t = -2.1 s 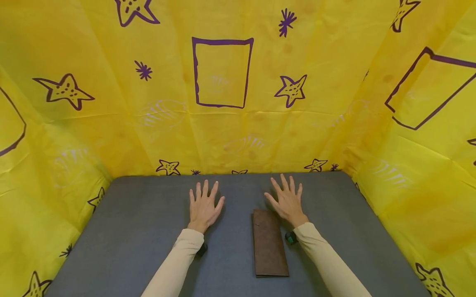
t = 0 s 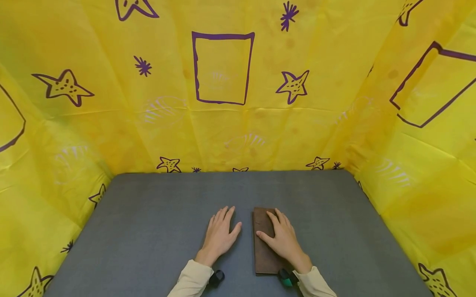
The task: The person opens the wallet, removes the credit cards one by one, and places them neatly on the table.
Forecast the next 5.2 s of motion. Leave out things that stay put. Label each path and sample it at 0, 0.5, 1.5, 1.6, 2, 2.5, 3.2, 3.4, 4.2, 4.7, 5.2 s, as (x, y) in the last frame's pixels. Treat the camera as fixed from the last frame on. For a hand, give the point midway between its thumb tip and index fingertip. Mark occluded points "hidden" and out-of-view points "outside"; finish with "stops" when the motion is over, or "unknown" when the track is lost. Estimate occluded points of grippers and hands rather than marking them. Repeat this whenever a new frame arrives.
brown leather wallet: (270, 241) (270, 241) (271, 241) (271, 241) (272, 241) (274, 242) (282, 240) (285, 241) stops
left hand: (234, 217) (241, 224) (254, 239) stops
right hand: (260, 223) (257, 230) (263, 226) (264, 226) (268, 225) (275, 225) (298, 226) (307, 229) (302, 232) (271, 240) (263, 246)

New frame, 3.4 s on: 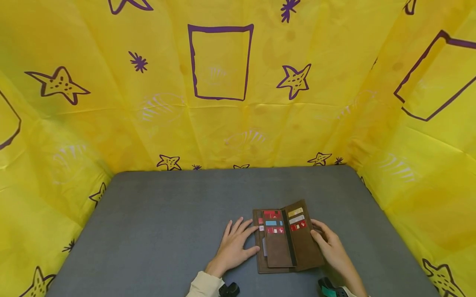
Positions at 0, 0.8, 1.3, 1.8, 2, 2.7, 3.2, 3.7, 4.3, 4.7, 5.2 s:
right hand: (309, 226) (304, 229) (272, 238) (265, 244) (268, 243) (304, 237) (311, 243) (304, 237) (300, 231) stops

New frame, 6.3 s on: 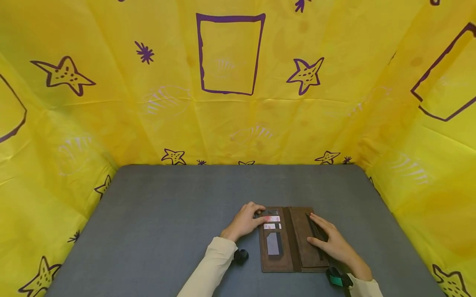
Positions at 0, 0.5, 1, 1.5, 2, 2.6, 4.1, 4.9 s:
black VIP card: (271, 213) (271, 213) (271, 213) (270, 211) (270, 212) (270, 211) (268, 208) (267, 204)
left hand: (264, 216) (262, 213) (263, 212) (264, 209) (263, 211) (264, 210) (264, 205) (262, 199)

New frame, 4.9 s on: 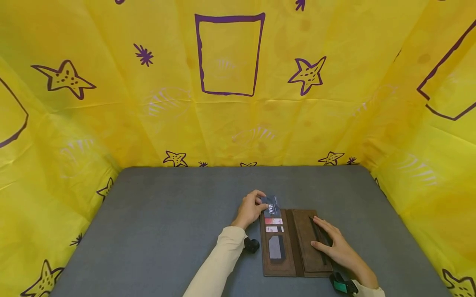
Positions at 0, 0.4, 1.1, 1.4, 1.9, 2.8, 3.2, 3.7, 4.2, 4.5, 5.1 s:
black VIP card: (269, 206) (266, 203) (259, 205) (253, 203) (236, 200) (206, 204) (194, 204) (183, 203) (178, 203) stops
left hand: (264, 201) (258, 198) (248, 201) (243, 200) (224, 198) (192, 202) (179, 204) (166, 203) (162, 205) stops

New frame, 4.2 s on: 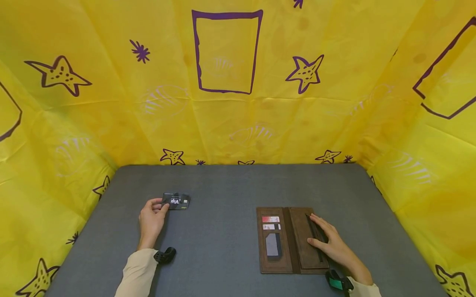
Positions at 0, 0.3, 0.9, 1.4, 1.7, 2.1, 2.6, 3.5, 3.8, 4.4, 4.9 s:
left hand: (159, 204) (158, 204) (158, 204) (159, 204) (159, 205) (158, 205) (161, 206) (195, 201) (211, 204) (236, 213) (252, 217)

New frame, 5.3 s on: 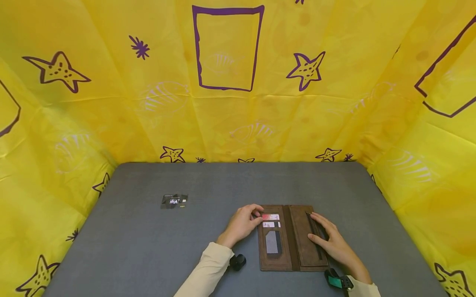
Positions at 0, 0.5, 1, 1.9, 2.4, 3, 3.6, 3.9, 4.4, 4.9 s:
pink and white card: (271, 217) (270, 216) (270, 217) (270, 216) (271, 216) (270, 214) (270, 212) (270, 212) (269, 211) (267, 204)
left hand: (260, 217) (264, 217) (265, 218) (264, 214) (264, 214) (264, 212) (263, 210) (263, 208) (263, 206) (256, 199)

